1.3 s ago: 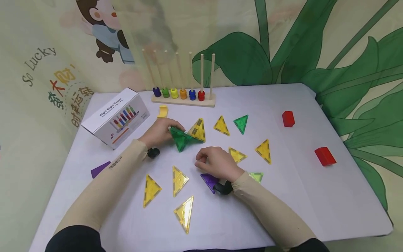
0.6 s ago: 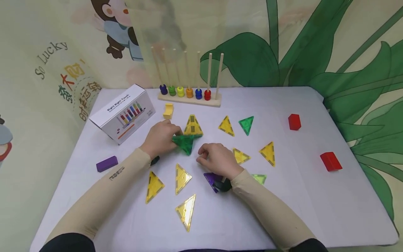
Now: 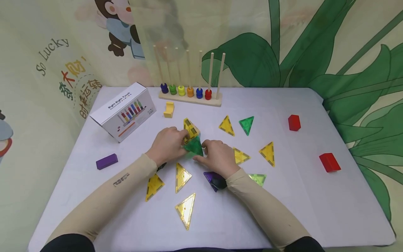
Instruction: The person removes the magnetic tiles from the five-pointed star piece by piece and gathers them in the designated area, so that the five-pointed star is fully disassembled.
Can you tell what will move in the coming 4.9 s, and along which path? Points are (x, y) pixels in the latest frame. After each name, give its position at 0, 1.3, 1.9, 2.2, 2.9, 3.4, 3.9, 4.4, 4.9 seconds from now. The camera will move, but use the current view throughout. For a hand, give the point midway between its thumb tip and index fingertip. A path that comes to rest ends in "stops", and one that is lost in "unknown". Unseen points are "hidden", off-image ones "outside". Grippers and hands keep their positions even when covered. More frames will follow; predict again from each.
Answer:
yellow triangular magnetic tile: (194, 130) (195, 130) (195, 130) (195, 130) (191, 130) (189, 129) (184, 129) stops
yellow triangular magnetic tile: (188, 129) (189, 129) (189, 129) (189, 129) (185, 129) (182, 129) (179, 129) (178, 129) (178, 134)
green triangular magnetic tile: (195, 146) (208, 147) (207, 146) (208, 145) hidden hidden hidden hidden hidden
teal-green triangular magnetic tile: hidden (197, 148) (196, 147) (195, 147) (191, 144) (187, 143) stops
green triangular magnetic tile: (187, 147) (188, 143) (187, 144) (187, 145) (184, 143) (180, 145) (179, 142) (182, 142) hidden
left hand: (186, 144) (187, 144) (187, 146) (186, 147) (181, 146) (178, 146) (178, 144) (182, 146) (172, 126)
right hand: (197, 155) (207, 155) (212, 150) (214, 145) (192, 145) (188, 144) (188, 143) stops

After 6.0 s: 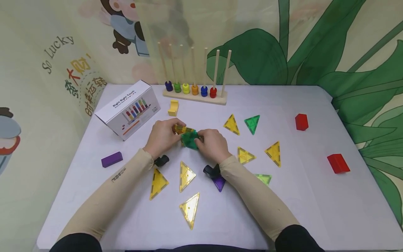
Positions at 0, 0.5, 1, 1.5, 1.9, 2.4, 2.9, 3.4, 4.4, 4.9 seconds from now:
yellow triangular magnetic tile: (179, 131) (179, 131) (181, 130) (183, 135) (184, 138) (184, 138) (187, 133) (190, 133) (188, 139) (188, 139)
teal-green triangular magnetic tile: (190, 140) (190, 141) (189, 143) (189, 148) (193, 152) (194, 152) (193, 152) (195, 153) (199, 158) (198, 164)
green triangular magnetic tile: hidden hidden hidden hidden hidden hidden hidden (185, 138) (166, 135) (155, 144)
left hand: (182, 131) (183, 132) (187, 131) (186, 131) (186, 131) (184, 131) (188, 131) (192, 131) (164, 133) (156, 139)
right hand: (195, 138) (194, 139) (190, 140) (191, 143) (192, 145) (194, 146) (194, 146) (196, 147) (198, 154) (201, 162)

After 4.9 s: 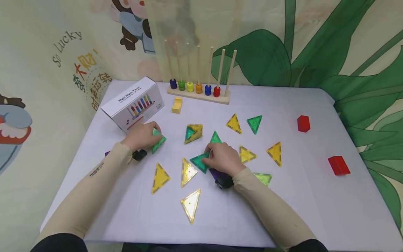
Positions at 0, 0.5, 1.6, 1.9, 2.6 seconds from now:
yellow triangular magnetic tile: (195, 132) (195, 132) (199, 127) (202, 118) (201, 116)
yellow triangular magnetic tile: (191, 137) (191, 137) (181, 129) (178, 128) (182, 126)
teal-green triangular magnetic tile: (190, 133) (190, 133) (183, 141) stops
left hand: (159, 136) (176, 133) (177, 138) (174, 139) (179, 136)
right hand: (203, 159) (196, 147) (201, 127) (205, 118) (188, 135)

